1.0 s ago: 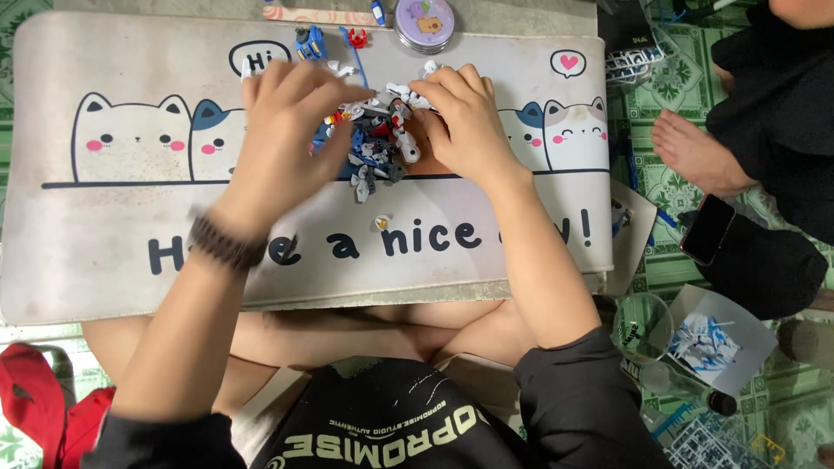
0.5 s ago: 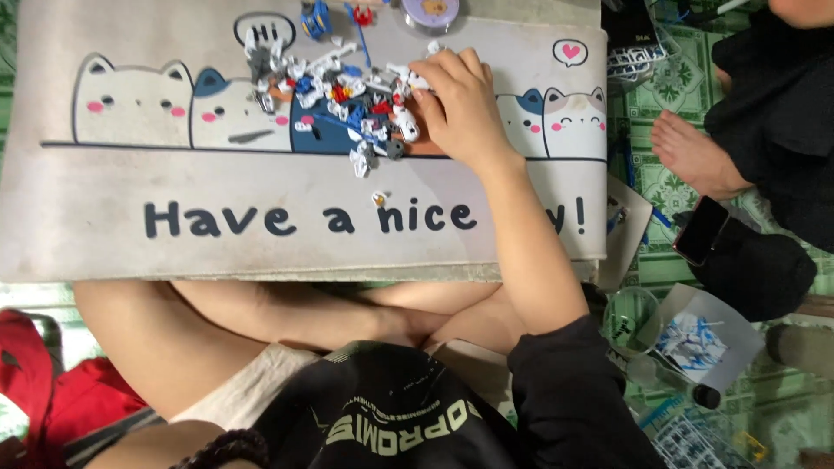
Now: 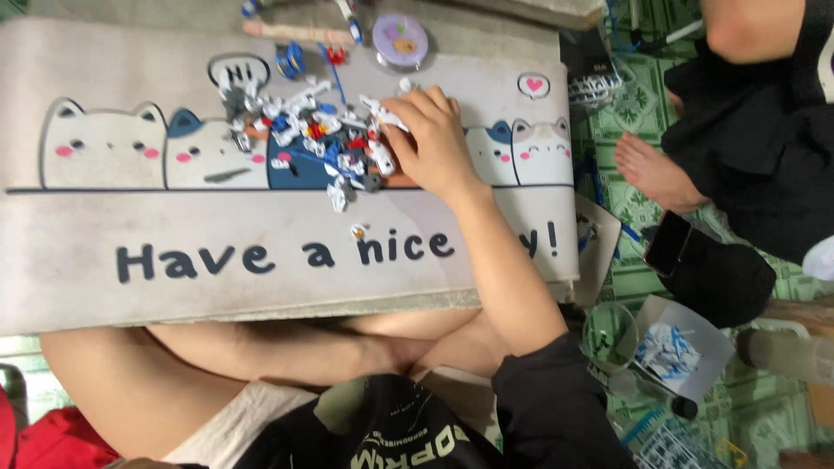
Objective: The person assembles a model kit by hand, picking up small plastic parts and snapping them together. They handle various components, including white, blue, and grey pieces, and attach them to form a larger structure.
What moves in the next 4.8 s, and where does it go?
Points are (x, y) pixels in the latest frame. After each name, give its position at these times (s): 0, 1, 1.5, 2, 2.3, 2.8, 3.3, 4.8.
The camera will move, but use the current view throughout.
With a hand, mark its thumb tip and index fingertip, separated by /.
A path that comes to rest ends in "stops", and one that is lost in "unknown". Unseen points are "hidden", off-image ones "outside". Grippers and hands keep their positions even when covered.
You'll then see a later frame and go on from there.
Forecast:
white model limb assembly: (382, 113) (382, 113) (382, 113) (382, 113) (382, 113) (382, 113) (402, 128) (337, 65)
tiny white plastic part: hidden hidden hidden (430, 145) (422, 147) (418, 84) (410, 92) (380, 134)
right hand: (385, 124)/(380, 103) (397, 99)/(388, 92) (524, 111)/(471, 105) (479, 111)/(462, 100) (427, 152)/(417, 143) (419, 95)/(416, 80) (413, 101)/(410, 87) (390, 144)/(408, 116)

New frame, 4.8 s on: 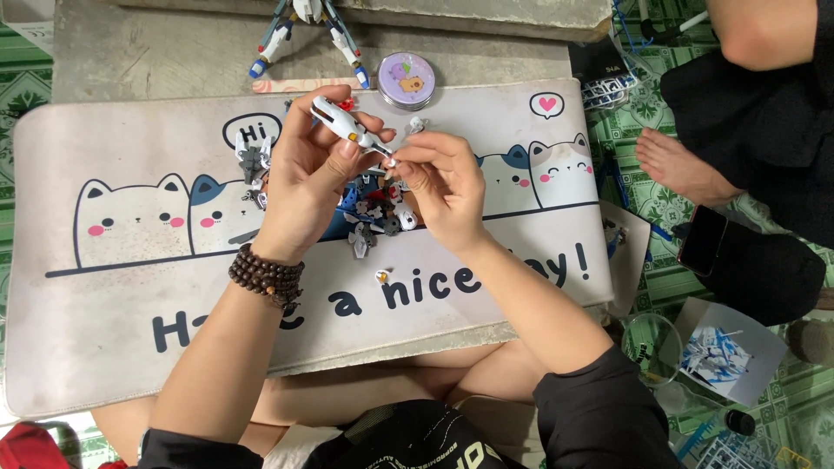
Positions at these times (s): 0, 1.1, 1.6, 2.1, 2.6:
white model limb assembly: (347, 126) (344, 129) (360, 135) (378, 150) (394, 144)
left hand: (358, 147)/(343, 92) (372, 154)/(353, 104) (380, 157)/(361, 107) (387, 169)/(328, 86) (392, 170)/(332, 84)
right hand: (402, 170)/(416, 140) (403, 160)/(416, 123) (401, 155)/(413, 126) (402, 172)/(421, 146) (402, 173)/(422, 147)

